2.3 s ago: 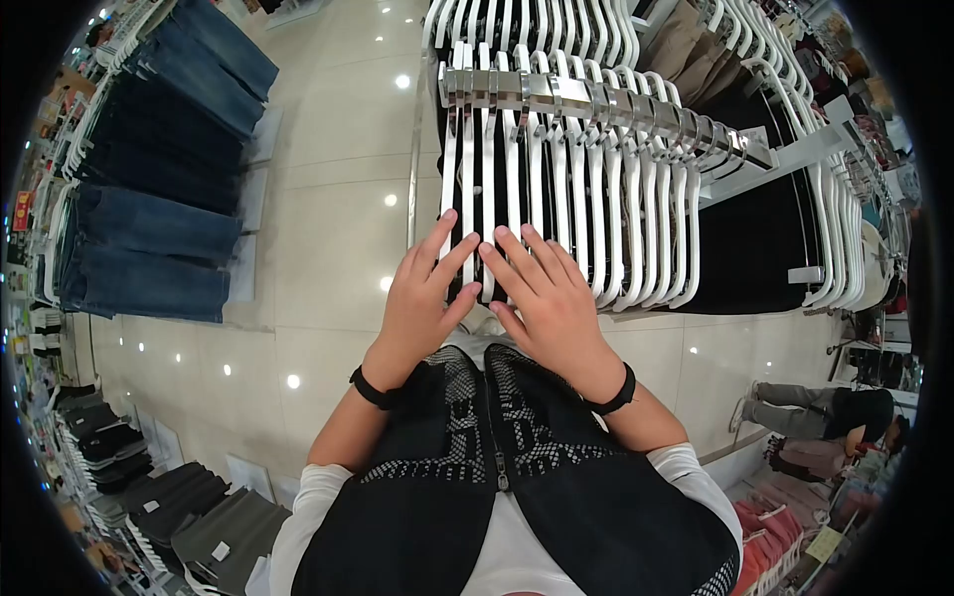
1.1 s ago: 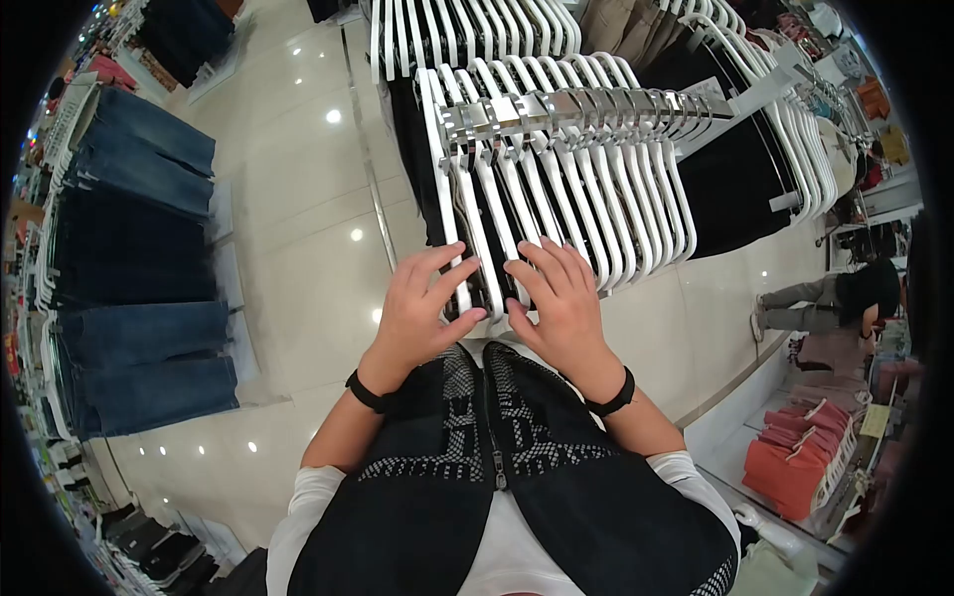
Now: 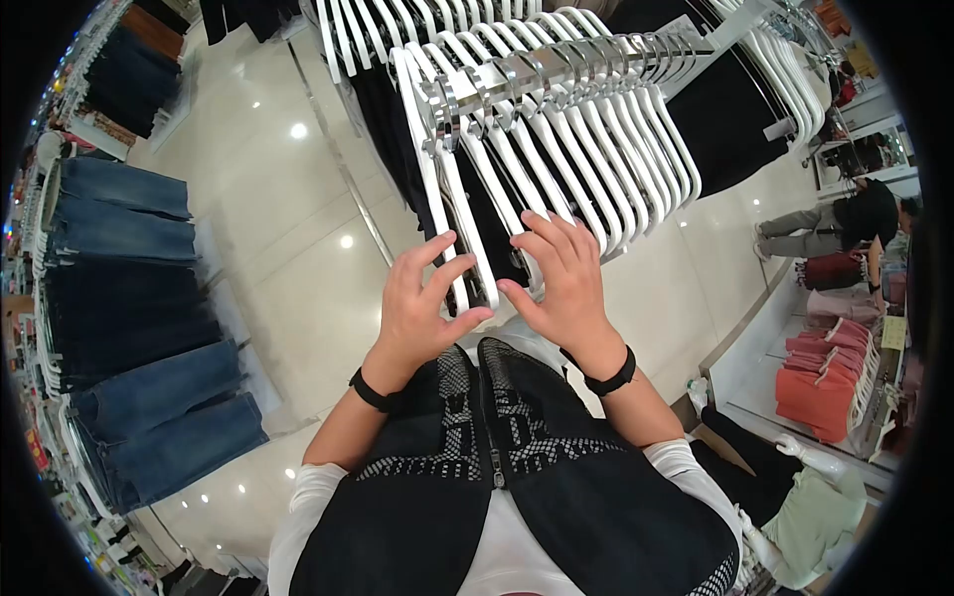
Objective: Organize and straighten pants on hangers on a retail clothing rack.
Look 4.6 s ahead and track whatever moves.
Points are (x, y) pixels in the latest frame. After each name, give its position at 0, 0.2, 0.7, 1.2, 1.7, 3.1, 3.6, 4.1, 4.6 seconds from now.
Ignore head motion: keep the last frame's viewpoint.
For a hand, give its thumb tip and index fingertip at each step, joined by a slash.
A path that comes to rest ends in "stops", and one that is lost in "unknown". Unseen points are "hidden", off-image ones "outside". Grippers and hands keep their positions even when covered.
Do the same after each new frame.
black pants on white hanger: (428, 171) (428, 171) (439, 174) (447, 186) (436, 172) (444, 171) (444, 180) (439, 168) (433, 172)
black pants on white hanger: (486, 171) (487, 171) (491, 163) (493, 169) (476, 156) (486, 155) (486, 163) (477, 152) (476, 164)
black pants on white hanger: (511, 164) (511, 164) (513, 157) (515, 159) (501, 149) (509, 147) (508, 152) (502, 145) (505, 157)
left hand: (493, 316)/(467, 259) (506, 316)/(462, 260) (524, 277)/(490, 246) (528, 277)/(493, 247) (521, 286)/(488, 250) (517, 277)/(493, 247) (515, 283)/(491, 249) (518, 282)/(489, 241) (506, 291)/(497, 249)
right hand: (508, 280)/(516, 241) (518, 277)/(516, 240) (550, 291)/(529, 243) (556, 292)/(531, 242) (545, 287)/(517, 246) (559, 294)/(530, 245) (559, 300)/(527, 251) (548, 286)/(520, 248) (533, 289)/(512, 248)

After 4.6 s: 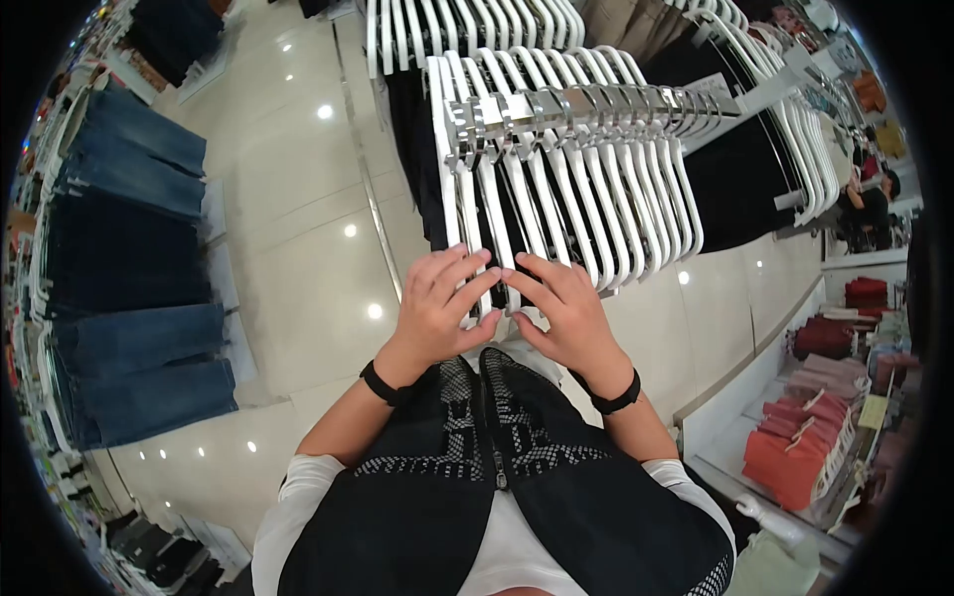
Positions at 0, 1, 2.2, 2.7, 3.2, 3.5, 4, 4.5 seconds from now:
left hand: (495, 311)/(493, 271) (521, 307)/(523, 267) (491, 306)/(497, 262) (472, 317)/(468, 269) (492, 311)/(465, 271) (478, 310)/(470, 270) (509, 313)/(509, 270) (515, 322)/(493, 274)
right hand: (521, 314)/(508, 273) (563, 310)/(540, 270) (510, 328)/(513, 259) (507, 318)/(513, 257) (531, 323)/(520, 264) (544, 326)/(524, 275) (545, 330)/(522, 282) (553, 302)/(533, 251)

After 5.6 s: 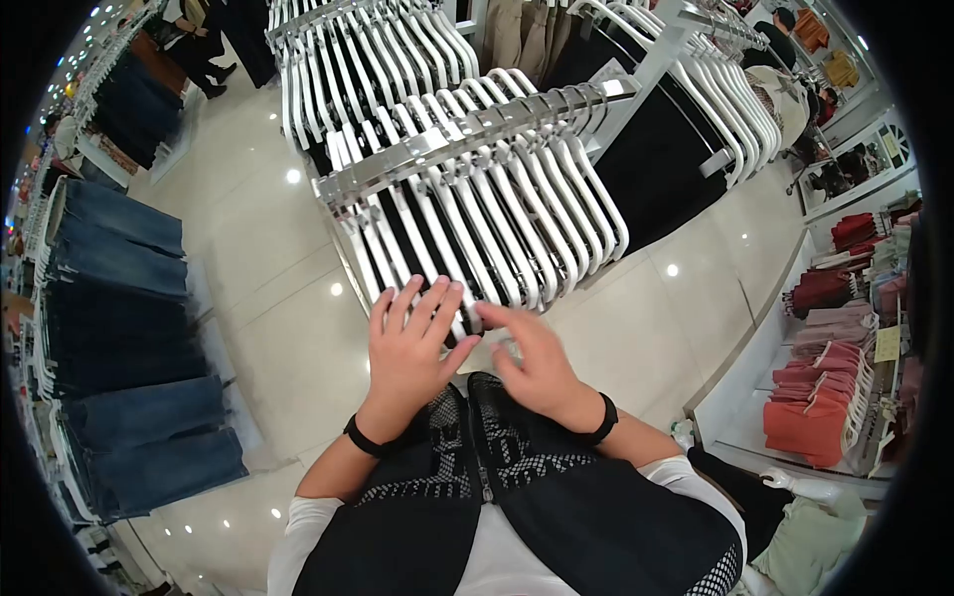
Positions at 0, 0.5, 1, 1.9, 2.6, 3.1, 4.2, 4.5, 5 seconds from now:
black pants on white hanger: (374, 241) (380, 267) stops
black pants on white hanger: (389, 237) (398, 242) (394, 262) stops
black pants on white hanger: (411, 229) (415, 233) (409, 252) (412, 242) (412, 250) stops
taupe pants on white hanger: (596, 182) (596, 182) (601, 185) (590, 190) (591, 203) (608, 197) (585, 161) (588, 162) (585, 173)
left hand: (468, 338)/(457, 288) (510, 309)/(480, 265) (494, 308)/(478, 271) (511, 331)/(515, 283) (513, 361)/(504, 314) (549, 314)/(538, 266) (563, 261)/(525, 237) (565, 265)/(526, 236) (555, 284)/(534, 238)
right hand: (500, 348)/(481, 310) (585, 297)/(571, 273) (593, 282)/(578, 247) (565, 300)/(552, 256) (555, 345)/(551, 306) (613, 299)/(607, 268) (616, 250)/(604, 205) (600, 271)/(604, 199) (580, 268)/(592, 205)

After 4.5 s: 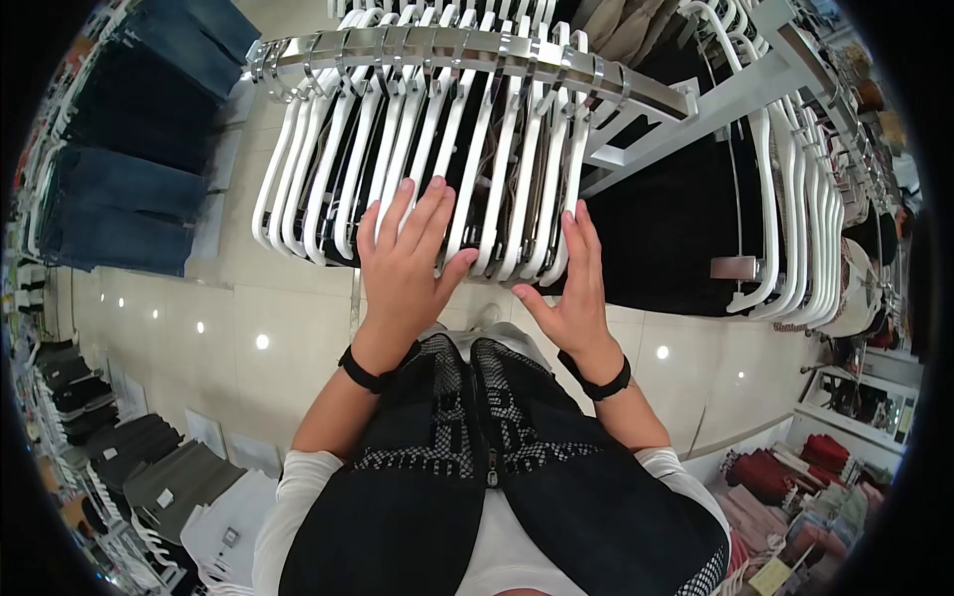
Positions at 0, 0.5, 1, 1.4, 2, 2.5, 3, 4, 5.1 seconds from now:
taupe pants on white hanger: (575, 159) (558, 166) (552, 172) (572, 164) (576, 188) (574, 169) (564, 171) (582, 170) (570, 166)
left hand: (472, 252)/(445, 193) (450, 264)/(451, 200) (455, 255)/(467, 214) (459, 242)/(472, 207) (478, 254)/(470, 206) (466, 248)/(506, 217) (484, 264)/(498, 235) (542, 281)/(551, 220) (539, 261)/(535, 215)
right hand: (514, 286)/(567, 212) (497, 269)/(549, 210) (491, 266)/(546, 209) (515, 273)/(547, 211) (542, 299)/(571, 233) (526, 277)/(570, 215) (526, 279)/(585, 240) (547, 286)/(568, 248) (536, 299)/(549, 233)

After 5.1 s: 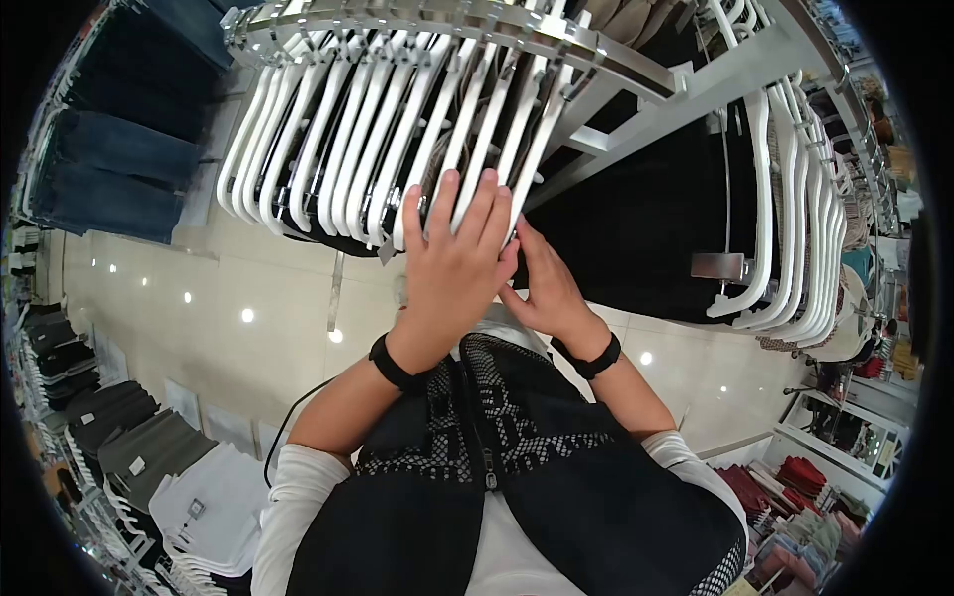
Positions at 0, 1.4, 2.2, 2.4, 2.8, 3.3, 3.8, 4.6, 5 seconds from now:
taupe pants on white hanger: (540, 142) (555, 174) hidden hidden hidden hidden hidden hidden hidden
beige pants on white hanger: hidden (834, 317) (834, 317) (816, 328) (816, 267) (808, 248) (769, 252) (770, 208) (747, 215)
left hand: (503, 243)/(500, 192) (586, 342)/(611, 314) (646, 348)/(657, 335) (664, 331)/(668, 315) (672, 315)/(683, 290) (666, 295)/(672, 276) (657, 326)/(640, 326) (665, 252)/(652, 242) (644, 290)/(636, 287)
right hand: (500, 285)/(517, 215) (556, 365)/(603, 324) (663, 405)/(699, 380) (679, 389)/(706, 361) (731, 338)/(748, 311) (746, 298)/(754, 272) (761, 298)/(762, 275) (769, 211)/(766, 192) (782, 160)/(778, 127)

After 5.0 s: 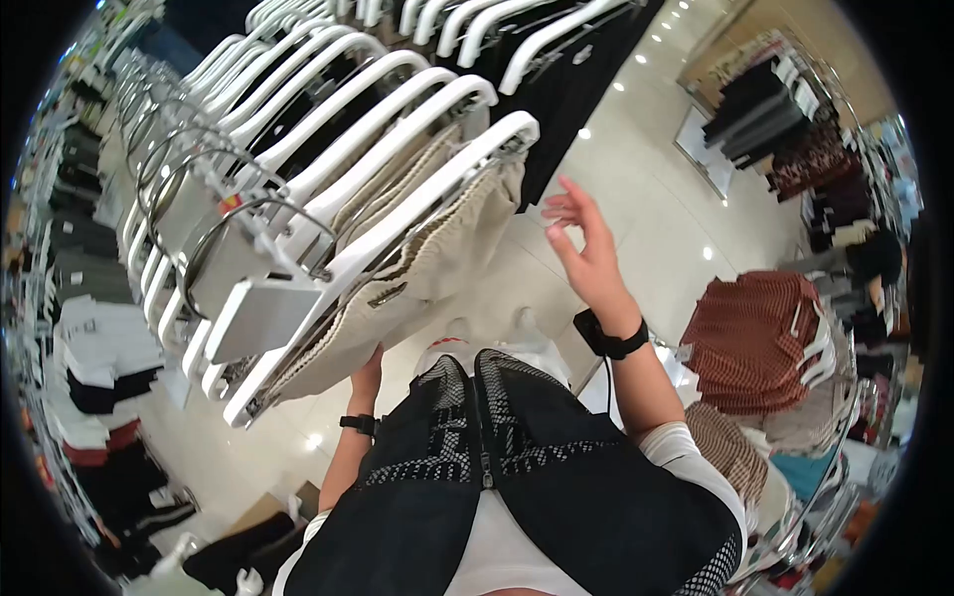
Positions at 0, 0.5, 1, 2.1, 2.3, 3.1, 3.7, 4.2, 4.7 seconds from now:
beige pants on white hanger: (402, 283) (404, 288) (433, 346) (389, 377) (383, 375) (386, 378) (409, 301) (408, 282) (395, 291)
left hand: (378, 345)/(373, 338) (389, 383)/(394, 387) (434, 418)/(425, 417) (395, 410)/(403, 397) (395, 415)/(404, 404) (393, 417)/(401, 404) (391, 390)/(380, 384) (419, 397)/(413, 388) (354, 411)/(337, 402)
right hand: (544, 231)/(559, 177) (496, 173)/(496, 125) (497, 188)/(483, 161) (490, 268)/(484, 261) (499, 273)/(488, 263) (496, 267)/(487, 261) (503, 239)/(497, 218) (498, 214)/(490, 199) (491, 217)/(482, 198)

